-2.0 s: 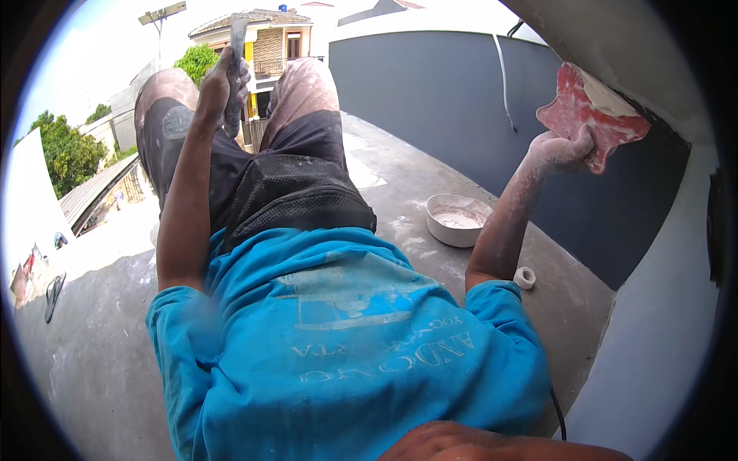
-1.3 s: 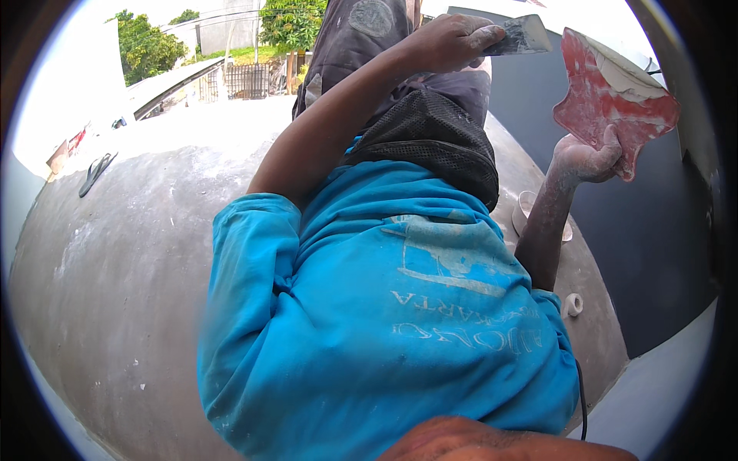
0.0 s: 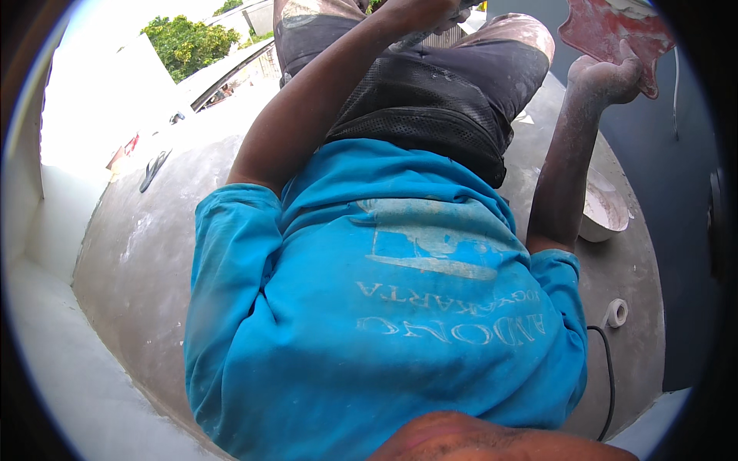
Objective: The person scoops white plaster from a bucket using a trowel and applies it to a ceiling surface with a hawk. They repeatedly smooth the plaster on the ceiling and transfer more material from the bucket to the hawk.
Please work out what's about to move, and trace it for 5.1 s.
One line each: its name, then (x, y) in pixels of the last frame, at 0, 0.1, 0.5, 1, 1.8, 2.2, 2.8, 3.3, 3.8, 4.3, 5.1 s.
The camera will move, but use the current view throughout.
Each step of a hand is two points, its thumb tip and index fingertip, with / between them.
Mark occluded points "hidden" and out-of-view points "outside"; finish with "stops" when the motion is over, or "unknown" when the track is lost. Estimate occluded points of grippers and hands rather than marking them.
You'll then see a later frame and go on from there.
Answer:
red plastic plaster spreader: (616, 28) (615, 38) (639, 47) (633, 23) outside (634, 21) (623, 13) (616, 20) (668, 108) (704, 164) (666, 81)
metal putty knife: (452, 14) (449, 24) (497, 10) outside outside outside outside outside outside outside outside
left hand: outside outside outside/(522, 5) outside outside outside outside/(544, 4) outside outside outside/(605, 7) outside
right hand: (618, 45)/(635, 49) (618, 61)/(632, 65) (642, 71)/(656, 69) (647, 66)/(648, 52) (589, 28)/outside (646, 57)/(648, 32) (624, 46)/(634, 19) (630, 54)/(631, 24) (690, 139)/(689, 129) (702, 175)/(704, 174) (673, 124)/(674, 91)

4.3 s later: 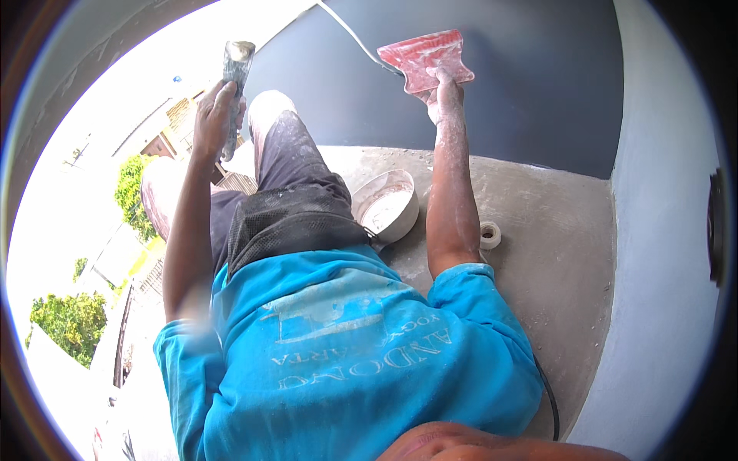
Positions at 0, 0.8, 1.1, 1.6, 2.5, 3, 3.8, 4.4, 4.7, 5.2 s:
red plastic plaster spreader: (426, 59) (301, 85) (270, 90) (278, 80) (281, 86) (282, 88) (281, 91) (347, 59) (488, 52) outside
metal putty knife: (234, 81) (204, 116) (170, 129) (189, 121) (204, 125) (202, 120) (211, 128) (184, 143) (157, 167) (154, 180)
left hand: (229, 83)/(242, 91) (204, 124)/(201, 117) (178, 146)/(175, 141) (192, 129)/(188, 123) (199, 136)/(199, 122) (211, 130)/(222, 133) (215, 148)/(223, 141) (190, 150)/(200, 149) (162, 168)/(173, 169) (157, 186)/(168, 185)
right hand: (430, 69)/(436, 63) (327, 106)/(318, 76) (305, 120)/(298, 83) (311, 97)/(303, 62) (312, 100)/(301, 70) (303, 105)/(303, 74) (300, 106)/(301, 78) (357, 77)/(366, 62) (473, 63)/(495, 60) outside

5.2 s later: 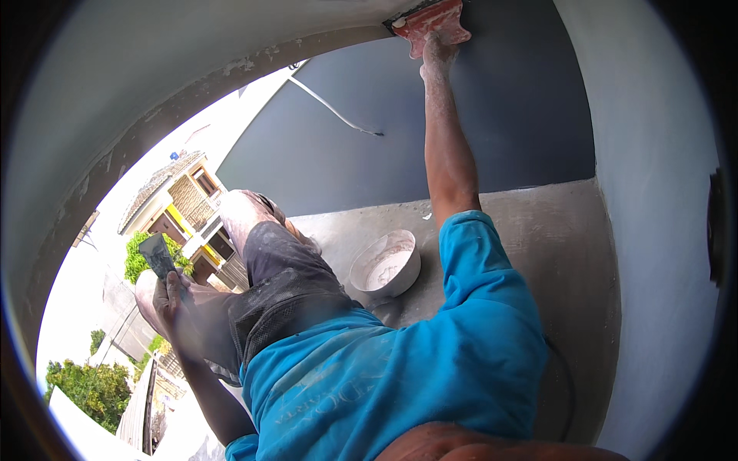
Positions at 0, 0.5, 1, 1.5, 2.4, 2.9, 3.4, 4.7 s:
red plastic plaster spreader: (431, 24) (415, 18) (411, 34) (419, 42) (416, 36) (417, 38) (419, 41) hidden
metal putty knife: (164, 267) (168, 262) (168, 252) (165, 260) (176, 257) (173, 259) (179, 254) (179, 256)
left hand: (168, 273)/(177, 271) (172, 268)/(183, 266) (172, 260)/(184, 261) (171, 269)/(178, 262) (180, 266)/(189, 261) (177, 266)/(188, 264) (183, 260)/(194, 260) (182, 262)/(195, 261)
right hand: (429, 32)/(444, 32) (401, 18)/(411, 15) (410, 21)/(411, 11) (423, 32)/(420, 22) (411, 16)/(417, 5) (387, 7)/outside (418, 25)/(427, 22) (374, 8)/(384, 3)

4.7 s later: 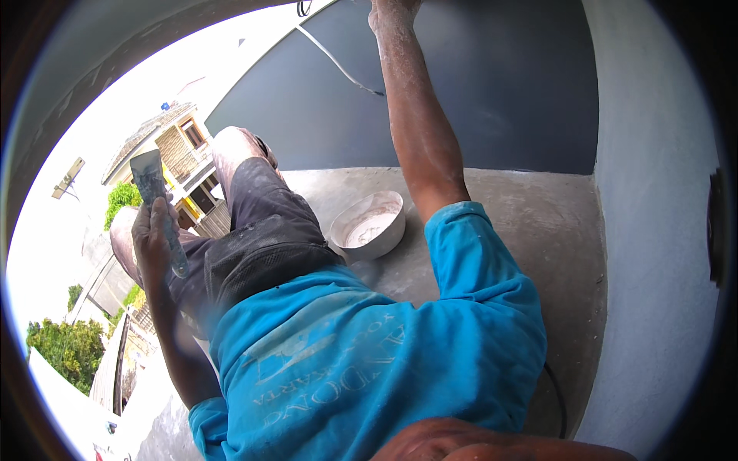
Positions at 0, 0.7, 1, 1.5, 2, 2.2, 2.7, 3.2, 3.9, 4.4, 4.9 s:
red plastic plaster spreader: hidden (391, 13) (398, 7) hidden hidden hidden hidden hidden hidden outside outside
metal putty knife: (153, 194) (145, 200) (144, 199) (149, 197) (148, 200) (145, 201) (145, 206) (142, 205) (141, 212) (136, 214) (138, 219)
left hand: (156, 200)/(169, 200) (149, 207)/(159, 202) (149, 208)/(158, 201) (154, 205)/(163, 200) (153, 209)/(163, 203) (151, 209)/(160, 204) (147, 211)/(159, 209) (147, 213)/(159, 213) (145, 217)/(157, 214) (138, 221)/(151, 218) (139, 223)/(152, 221)

